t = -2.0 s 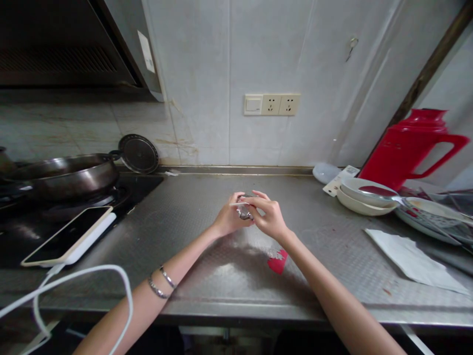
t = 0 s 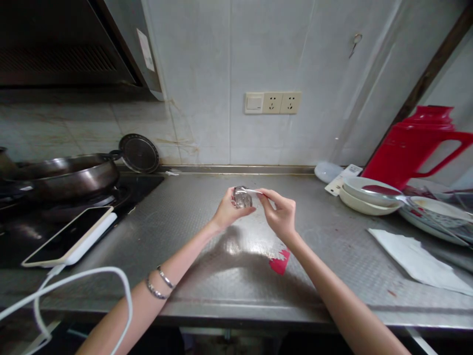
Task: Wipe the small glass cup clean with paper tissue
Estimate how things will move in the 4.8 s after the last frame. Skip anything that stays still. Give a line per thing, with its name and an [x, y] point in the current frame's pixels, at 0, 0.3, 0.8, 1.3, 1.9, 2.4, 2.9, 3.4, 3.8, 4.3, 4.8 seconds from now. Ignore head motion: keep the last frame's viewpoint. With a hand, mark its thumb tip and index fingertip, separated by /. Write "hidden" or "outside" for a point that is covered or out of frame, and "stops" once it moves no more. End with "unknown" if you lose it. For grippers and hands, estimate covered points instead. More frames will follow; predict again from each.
small folded white tissue: [250, 191] [238, 199] [246, 195] [245, 189] [246, 187] [251, 189] [255, 187] [245, 189] [249, 193] [239, 194] [235, 204]
left hand: [257, 210]/[244, 193] [257, 216]/[247, 196] [253, 210]/[239, 191] [258, 217]/[246, 191] [253, 219]/[238, 178] [253, 217]/[242, 186] [256, 221]/[247, 189] [256, 221]/[250, 192] [254, 212]/[243, 189] [253, 217]/[245, 190] [252, 216]/[241, 190]
right hand: [261, 195]/[253, 194] [253, 205]/[240, 201] [258, 200]/[249, 198] [252, 196]/[247, 191] [247, 198]/[249, 190] [255, 191]/[251, 193] [258, 190]/[255, 193] [256, 196]/[248, 190] [256, 198]/[246, 193] [253, 204]/[239, 198] [252, 216]/[233, 210]

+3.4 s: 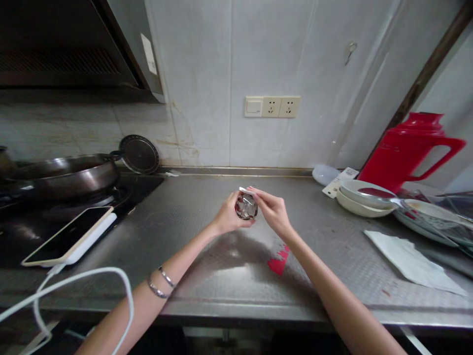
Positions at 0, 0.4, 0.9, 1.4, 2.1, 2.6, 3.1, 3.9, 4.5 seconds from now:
small folded white tissue: [245, 190] [249, 194] [239, 195] [234, 205] [243, 195] [251, 189] [245, 188] [253, 195] [246, 192]
right hand: [255, 197]/[247, 191] [255, 199]/[246, 194] [253, 205]/[239, 199] [251, 216]/[233, 210] [258, 206]/[242, 198] [260, 195]/[252, 190] [246, 203]/[245, 189] [254, 194]/[248, 196] [255, 198]/[245, 194]

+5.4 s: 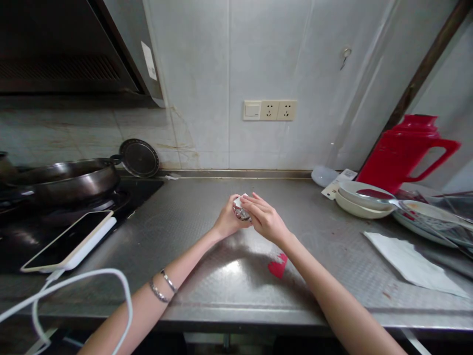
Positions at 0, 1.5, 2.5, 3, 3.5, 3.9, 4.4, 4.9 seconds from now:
small folded white tissue: [239, 201] [246, 192] [244, 195] [255, 191] [243, 190] [249, 194] [256, 198] [244, 192]
left hand: [254, 224]/[243, 198] [254, 218]/[241, 194] [258, 216]/[245, 202] [253, 211]/[239, 199] [258, 217]/[246, 197] [255, 232]/[245, 188] [258, 226]/[247, 194] [257, 223]/[245, 195]
right hand: [250, 211]/[238, 208] [256, 202]/[246, 195] [255, 203]/[244, 196] [263, 195]/[255, 191] [246, 207]/[244, 191] [251, 197]/[245, 200] [255, 196]/[251, 202] [254, 200]/[245, 195]

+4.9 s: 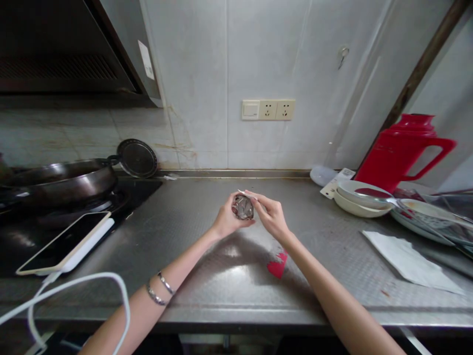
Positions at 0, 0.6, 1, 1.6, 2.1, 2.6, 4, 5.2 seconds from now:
small folded white tissue: [242, 192] [242, 197] [239, 206] [240, 197] [242, 198] [247, 200] [249, 196] [245, 205]
left hand: [256, 223]/[244, 195] [255, 227]/[247, 200] [256, 227]/[246, 199] [257, 218]/[247, 198] [255, 219]/[246, 201] [251, 214]/[242, 202] [253, 233]/[238, 190] [255, 221]/[244, 199]
right hand: [252, 200]/[244, 195] [253, 203]/[243, 197] [250, 211]/[238, 209] [251, 205]/[241, 200] [253, 205]/[241, 200] [253, 204]/[243, 201] [247, 202]/[245, 200] [251, 205]/[241, 203]

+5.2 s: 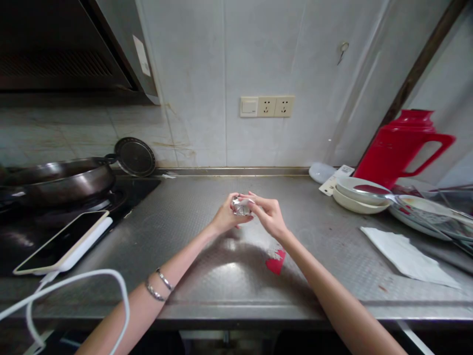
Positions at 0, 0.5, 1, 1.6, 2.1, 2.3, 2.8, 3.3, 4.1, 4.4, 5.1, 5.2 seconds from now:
small folded white tissue: [243, 202] [244, 194] [239, 198] [243, 192] [250, 191] [247, 192] [252, 191] [250, 191] [251, 190] [239, 197] [236, 206] [241, 198]
left hand: [253, 219]/[243, 197] [256, 215]/[244, 196] [250, 217]/[239, 196] [251, 208]/[238, 194] [254, 218]/[241, 194] [254, 216]/[242, 193] [253, 229]/[240, 188] [254, 223]/[242, 194] [253, 220]/[239, 195] [253, 221]/[242, 196] [252, 217]/[237, 195] [254, 215]/[238, 195]
right hand: [249, 202]/[239, 200] [252, 201]/[242, 195] [246, 210]/[235, 206] [251, 198]/[243, 195] [255, 191]/[248, 192] [246, 200]/[242, 192] [249, 196]/[244, 195] [252, 192]/[248, 197] [256, 193]/[247, 189] [246, 209]/[234, 203] [246, 212]/[233, 207] [250, 205]/[238, 199]

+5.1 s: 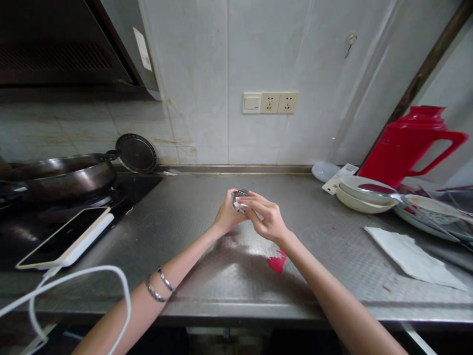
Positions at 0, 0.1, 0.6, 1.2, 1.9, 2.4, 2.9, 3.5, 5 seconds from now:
small folded white tissue: [238, 203] [243, 195] [248, 192] [255, 185] [257, 188] [256, 191] [246, 192] [245, 195] [252, 194]
left hand: [254, 215]/[239, 193] [256, 213]/[240, 192] [254, 204]/[238, 190] [255, 208]/[239, 190] [256, 224]/[243, 185] [257, 222]/[247, 191] [254, 220]/[244, 193] [258, 221]/[246, 195] [256, 209]/[242, 197]
right hand: [248, 210]/[235, 205] [252, 203]/[240, 197] [254, 202]/[244, 193] [262, 191]/[252, 185] [252, 191]/[248, 192] [256, 189]/[256, 204] [251, 199]/[241, 195] [251, 201]/[241, 197] [254, 199]/[245, 199]

